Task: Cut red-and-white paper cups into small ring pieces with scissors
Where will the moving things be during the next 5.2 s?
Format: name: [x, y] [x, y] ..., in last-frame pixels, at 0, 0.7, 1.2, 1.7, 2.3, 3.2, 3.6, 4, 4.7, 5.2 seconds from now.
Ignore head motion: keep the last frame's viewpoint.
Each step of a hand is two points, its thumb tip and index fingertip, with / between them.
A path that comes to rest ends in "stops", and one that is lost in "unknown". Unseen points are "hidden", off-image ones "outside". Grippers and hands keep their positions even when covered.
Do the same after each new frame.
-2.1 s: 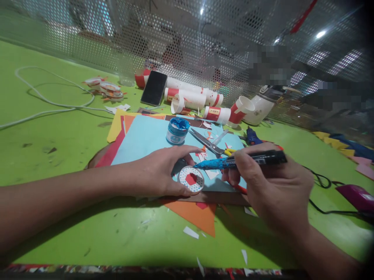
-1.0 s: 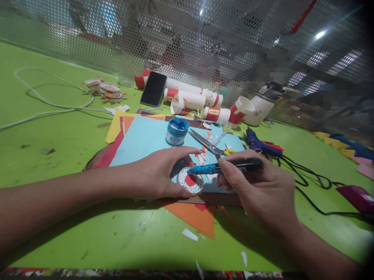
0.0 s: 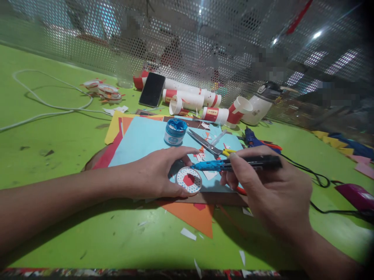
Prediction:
black marker coated in blue paint: [237, 164] [226, 166] [224, 166] [225, 167] [224, 167] [237, 169] [228, 172] [224, 171] [222, 167] [223, 167]
right hand: [231, 158]/[230, 165] [221, 160]/[223, 165] [220, 161]/[221, 165] [218, 162]/[222, 168] [218, 163]/[221, 168] [228, 162]/[232, 169] [221, 165]/[225, 174] [218, 163]/[221, 172] [218, 158]/[224, 172] [219, 157]/[223, 173]

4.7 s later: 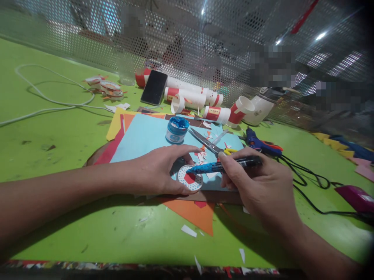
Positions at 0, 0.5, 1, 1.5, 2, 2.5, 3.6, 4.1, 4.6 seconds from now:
black marker coated in blue paint: [224, 166] [225, 165] [241, 164] [230, 167] [228, 165] [223, 163] [275, 140] [270, 130] [204, 108]
left hand: [194, 194]/[201, 151] [191, 191]/[201, 151] [193, 192]/[199, 150] [193, 191]/[201, 150] [194, 192]/[200, 150] [195, 192]/[202, 151] [194, 198]/[201, 147] [185, 200]/[205, 148] [185, 207]/[205, 158]
right hand: [220, 156]/[226, 170] [222, 155]/[225, 172] [236, 153]/[235, 166] [225, 158]/[224, 165] [223, 157]/[223, 166] [215, 153]/[225, 176] [300, 130]/[282, 142] [290, 114]/[272, 132] [204, 96]/[203, 96]

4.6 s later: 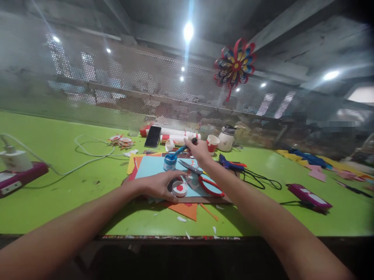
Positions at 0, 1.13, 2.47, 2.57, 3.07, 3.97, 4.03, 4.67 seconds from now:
dotted paper cup base with red center: [179, 189] [179, 188] [180, 187] [180, 188] [180, 181] [178, 165] [178, 164] [173, 162]
black marker coated in blue paint: [185, 148] hidden [231, 146] stops
small blue paint jar: [170, 162] [170, 155] [225, 151] stops
scissors with red and yellow handles: [198, 173] [198, 173] [198, 173] [198, 173] [200, 174] [197, 170] [197, 169] [211, 163]
left hand: [179, 204]/[188, 176] [184, 199]/[186, 178] [183, 199]/[187, 171] [182, 199]/[187, 170] [185, 187]/[186, 166] [181, 175]/[181, 156] [180, 174]/[181, 153] [179, 171]/[174, 153]
right hand: [183, 142]/[184, 141] [173, 155]/[172, 150] [225, 140]/[225, 137] [225, 137]/[225, 134] [207, 177]/[206, 174] [204, 178]/[204, 170] [203, 177]/[203, 170] [209, 168]/[214, 179]

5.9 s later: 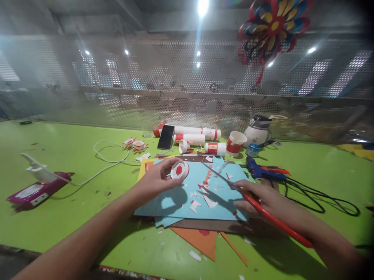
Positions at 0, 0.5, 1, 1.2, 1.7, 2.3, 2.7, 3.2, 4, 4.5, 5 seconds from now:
scissors with red and yellow handles: [241, 191] [235, 194] [231, 201] [230, 201] [230, 204] [230, 204] [235, 204] [236, 206] [229, 209] [233, 211] [229, 209]
left hand: [185, 179]/[185, 161] [181, 174]/[183, 158] [182, 175]/[185, 164] [184, 179]/[187, 166] [184, 185]/[188, 165] [184, 187]/[186, 165] [183, 185]/[185, 161] [181, 186]/[185, 160] [181, 186]/[186, 163] [179, 189]/[185, 162] [178, 189]/[185, 161]
right hand: [234, 201]/[231, 193] [236, 207]/[234, 212] [232, 213]/[231, 219] [233, 215]/[226, 216] [230, 216]/[228, 221] [235, 221]/[224, 214] [244, 230]/[232, 209] [243, 229]/[231, 204] [234, 235]/[224, 214] [247, 237]/[230, 212] [245, 232]/[228, 205]

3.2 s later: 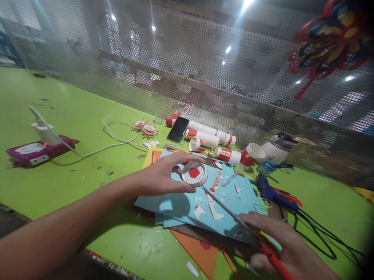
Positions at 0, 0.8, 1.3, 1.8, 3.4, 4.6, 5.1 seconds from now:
right hand: [248, 255]/[239, 223] [242, 262]/[232, 233] [249, 263]/[235, 230] [251, 259]/[237, 224] [255, 270]/[237, 242] [252, 269]/[233, 242] [252, 264]/[236, 229]

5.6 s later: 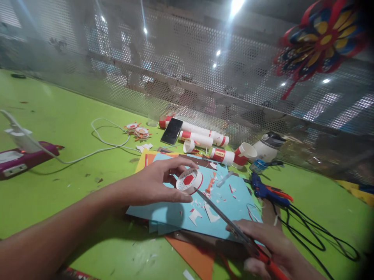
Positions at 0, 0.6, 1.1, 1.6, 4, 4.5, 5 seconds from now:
left hand: [192, 200]/[196, 169] [195, 196]/[199, 168] [196, 194]/[199, 164] [194, 195]/[199, 167] [191, 204]/[199, 176] [187, 207]/[201, 175] [187, 208]/[201, 176]
right hand: [240, 262]/[227, 236] [237, 255]/[227, 242] [235, 242]/[226, 234] [237, 246]/[225, 226] [244, 265]/[227, 237] [246, 258]/[231, 234] [244, 254]/[233, 232]

